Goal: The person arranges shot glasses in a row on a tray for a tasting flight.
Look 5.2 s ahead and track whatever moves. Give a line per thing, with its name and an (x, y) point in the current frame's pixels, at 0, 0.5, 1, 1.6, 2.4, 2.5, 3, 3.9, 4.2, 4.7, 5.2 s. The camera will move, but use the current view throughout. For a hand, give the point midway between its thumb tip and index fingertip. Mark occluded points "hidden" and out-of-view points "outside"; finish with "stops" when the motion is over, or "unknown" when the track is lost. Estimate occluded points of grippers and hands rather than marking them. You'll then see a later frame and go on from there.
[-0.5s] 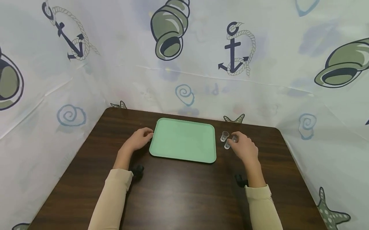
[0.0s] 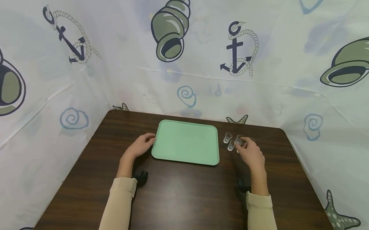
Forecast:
clear shot glass: (232, 145) (232, 145) (232, 145) (232, 145) (225, 141) (221, 140) (209, 137) (186, 136) (180, 136) (171, 135) (169, 133)
right hand: (232, 141) (230, 139) (227, 140) (226, 142) (219, 138) (216, 137) (202, 133) (179, 133) (173, 134) (164, 133) (160, 132)

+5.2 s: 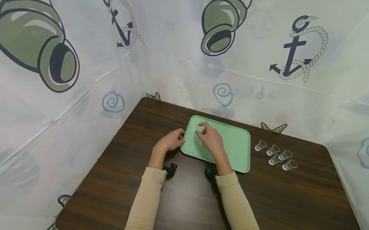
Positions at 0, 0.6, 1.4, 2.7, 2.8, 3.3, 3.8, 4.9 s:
clear shot glass: (261, 146) (261, 146) hidden (261, 145) (261, 146) (261, 146) (261, 144) (247, 138)
right hand: (192, 128) (207, 129) (247, 132) (257, 142) (257, 142) (256, 143) (257, 141) (240, 133)

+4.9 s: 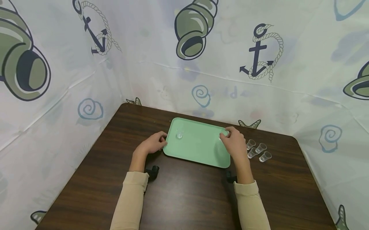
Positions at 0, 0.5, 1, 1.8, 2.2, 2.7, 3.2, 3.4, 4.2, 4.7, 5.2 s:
clear shot glass: (225, 135) (214, 135) (202, 135) (191, 135) stops
right hand: (218, 131) (206, 131) (193, 132) (184, 132) (183, 132) (183, 132) (186, 135) (189, 137) (208, 138) (231, 138) (247, 143)

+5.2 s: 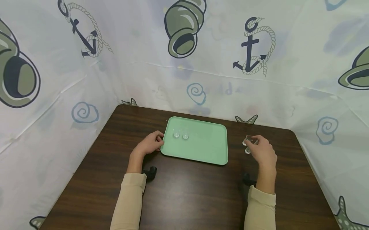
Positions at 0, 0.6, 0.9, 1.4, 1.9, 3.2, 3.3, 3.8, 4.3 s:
clear shot glass: (250, 149) (251, 148) (251, 148) (250, 148) (248, 143) (212, 136) (210, 137) (201, 136) (196, 137)
right hand: (243, 140) (245, 144) (245, 145) (245, 146) (243, 140) (205, 133) (203, 133) (195, 133) (190, 133)

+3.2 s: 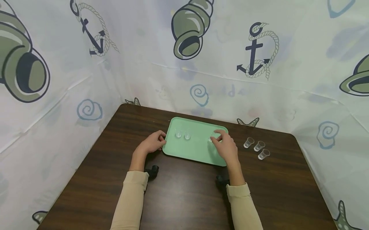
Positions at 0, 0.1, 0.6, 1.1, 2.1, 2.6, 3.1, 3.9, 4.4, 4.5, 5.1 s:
clear shot glass: (214, 137) (212, 137) (204, 136) (198, 138) stops
right hand: (208, 134) (205, 134) (197, 133) (192, 134) (201, 130) (226, 132) (252, 137) (265, 146) (259, 151) (259, 151) (261, 149)

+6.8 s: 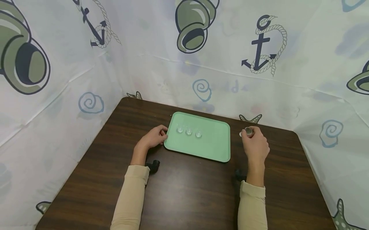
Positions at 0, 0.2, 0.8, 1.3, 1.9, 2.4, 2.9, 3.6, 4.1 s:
clear shot glass: (246, 133) (238, 131) (221, 131) (214, 132) (212, 134) (210, 135) stops
right hand: (242, 129) (234, 127) (214, 127) (207, 129) (205, 131) (203, 131) (208, 133) (224, 130) (239, 130)

